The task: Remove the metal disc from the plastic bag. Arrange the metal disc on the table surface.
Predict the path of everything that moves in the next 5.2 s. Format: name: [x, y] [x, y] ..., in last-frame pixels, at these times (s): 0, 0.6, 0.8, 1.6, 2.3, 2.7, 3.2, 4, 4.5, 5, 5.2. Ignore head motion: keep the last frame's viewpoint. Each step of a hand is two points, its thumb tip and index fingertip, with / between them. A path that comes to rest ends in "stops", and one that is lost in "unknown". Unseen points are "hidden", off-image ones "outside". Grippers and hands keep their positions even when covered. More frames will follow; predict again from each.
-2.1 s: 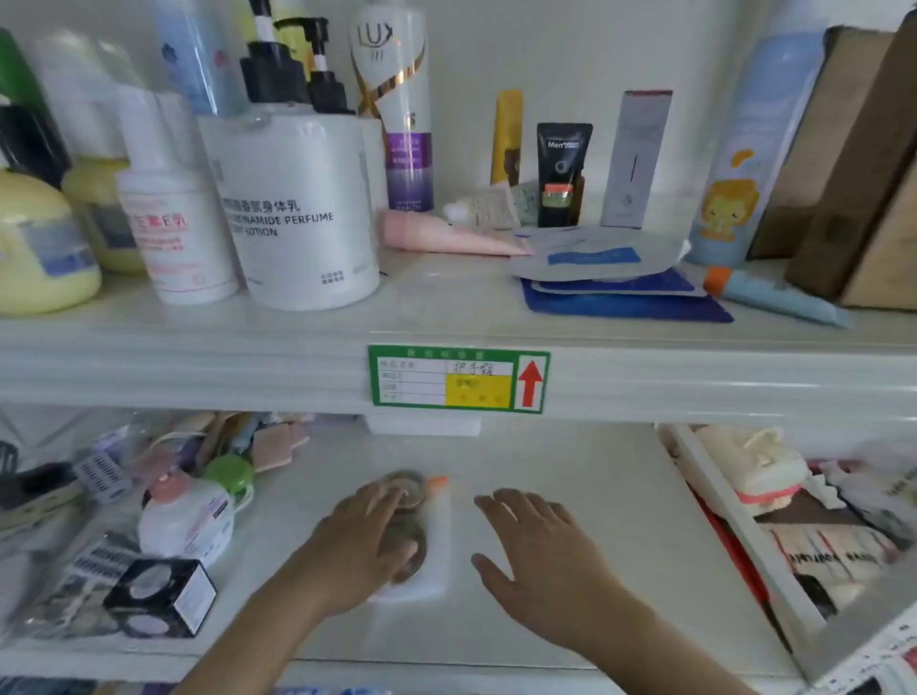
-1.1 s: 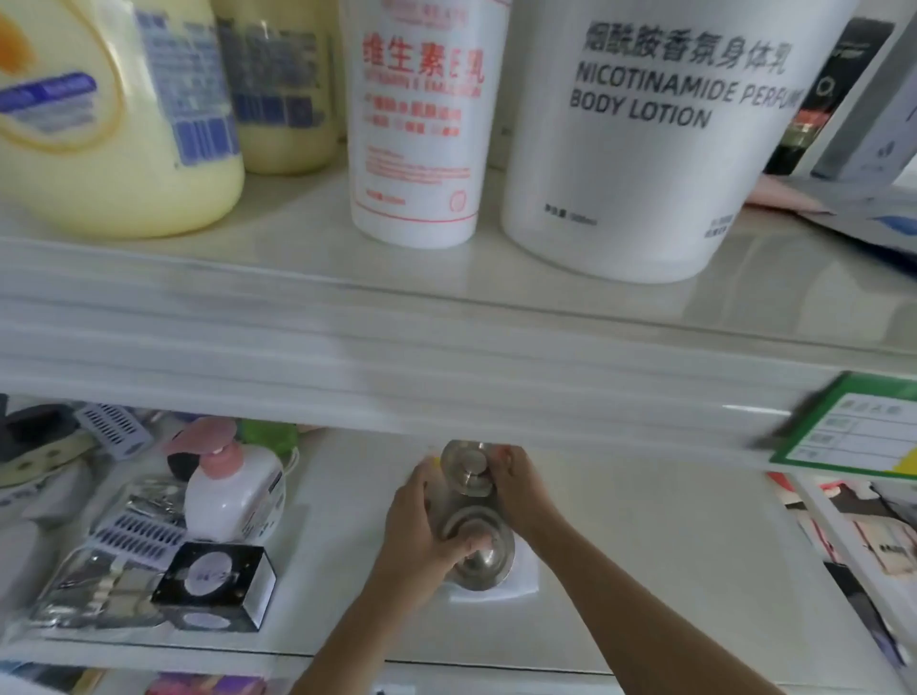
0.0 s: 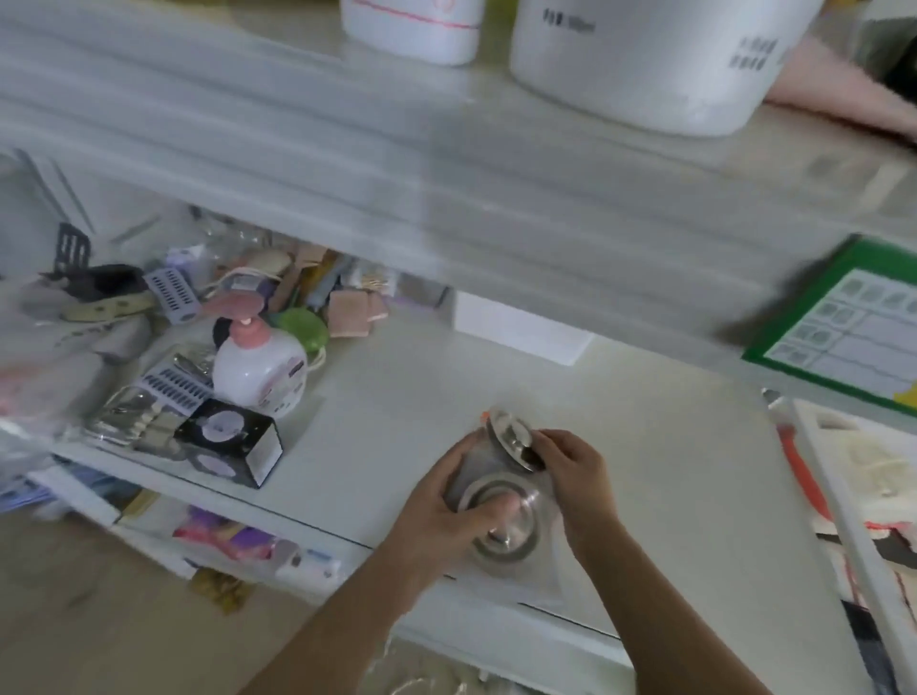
small steel sink strainer disc: [514, 441] [532, 388] stops
medium steel sink strainer disc: [500, 522] [466, 549] [463, 534] [488, 512] [519, 440] stops
large steel sink strainer disc: hidden hidden hidden hidden [432, 548] [490, 504] [504, 476] [553, 521] [575, 544] stops
translucent bag with orange zip: [504, 509] [474, 527] [470, 524] [463, 496] [435, 502] [450, 479] [452, 473] [409, 471] [400, 477] [408, 481] [417, 480]
left hand: [512, 509]/[502, 442] [473, 530]/[457, 484] [470, 514]/[464, 491] [436, 478]/[473, 483] [421, 487]/[427, 483] [454, 483]/[438, 490] [465, 498]/[426, 419] [418, 498]/[391, 436] [398, 503]/[388, 447] [406, 506]/[392, 449] [412, 507]/[398, 448]
right hand: [530, 437]/[524, 442] [553, 392]/[553, 402] [549, 383]/[552, 401] [514, 486]/[498, 487] [547, 433]/[545, 457] [482, 435]/[466, 421] [486, 462]/[497, 483] [546, 506]/[543, 524] [513, 488]/[537, 452] [499, 483]/[507, 442] [505, 486]/[510, 441]

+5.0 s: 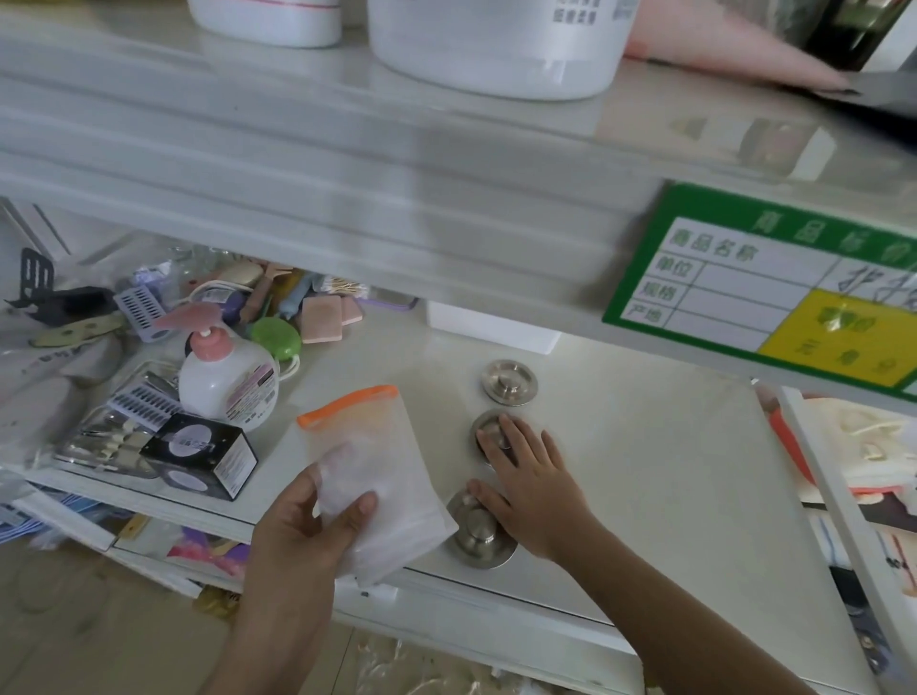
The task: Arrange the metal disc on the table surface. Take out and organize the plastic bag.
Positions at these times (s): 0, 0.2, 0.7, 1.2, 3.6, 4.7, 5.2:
translucent bag with orange zip: [375, 480] [384, 479] [442, 482] [626, 421] [590, 417] stops
small translucent bag with yellow zip: hidden hidden hidden [392, 502] [600, 553] [676, 431] [690, 439]
large translucent bag with yellow zip: hidden hidden hidden hidden hidden [538, 551] [548, 530]
translucent bag with pink zip: hidden hidden hidden hidden hidden [511, 576] [535, 569]
left hand: [373, 505]/[359, 449] [379, 506]/[365, 448] [440, 519]/[426, 460] [391, 488]/[380, 459] [560, 518]/[551, 479] [534, 588]/[511, 521] [551, 584]/[538, 512]
right hand: [475, 476]/[485, 435] [481, 479]/[488, 434] [467, 423]/[465, 449] [621, 400]/[617, 404] [633, 489]/[615, 520] [701, 414]/[700, 420] [668, 430]/[653, 458]

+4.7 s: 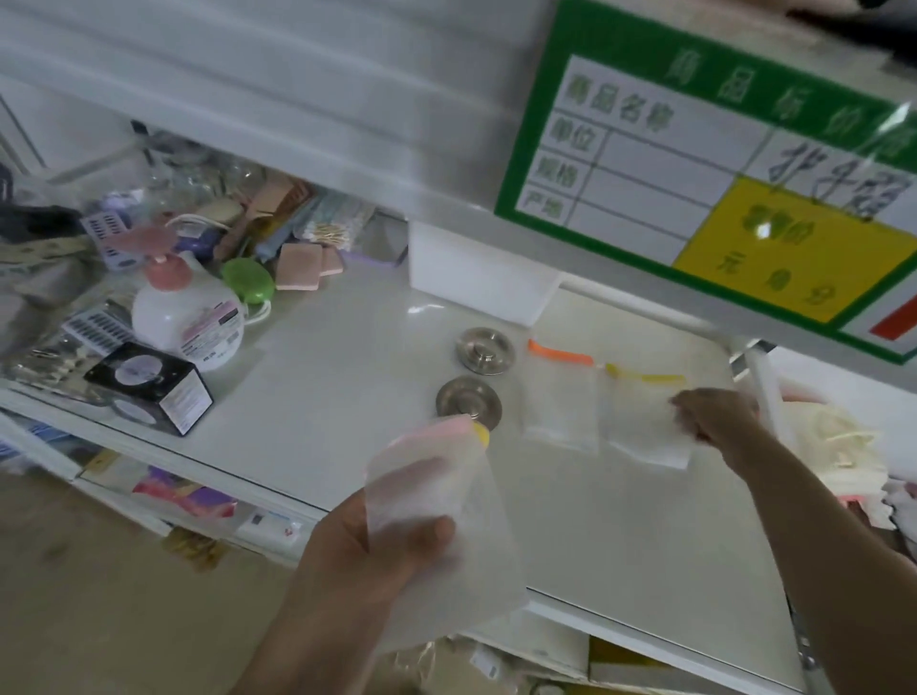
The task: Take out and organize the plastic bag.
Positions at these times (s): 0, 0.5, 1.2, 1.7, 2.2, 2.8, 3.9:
large translucent bag with yellow zip: [466, 509] [480, 489] [613, 556] [673, 562] stops
translucent bag with pink zip: [441, 533] [467, 529] [525, 548] [575, 507] [588, 520] stops
left hand: [460, 547]/[451, 480] [480, 545]/[480, 474] [532, 581]/[544, 537] [582, 537]/[572, 421] [572, 511]/[576, 456] [584, 447]/[562, 398] [593, 542]/[577, 486]
right hand: [675, 402]/[674, 408] [635, 411]/[616, 438] [619, 511]/[612, 523] [692, 535]/[718, 521] [665, 538]/[677, 502] [680, 485]/[695, 454] [645, 551]/[650, 506]

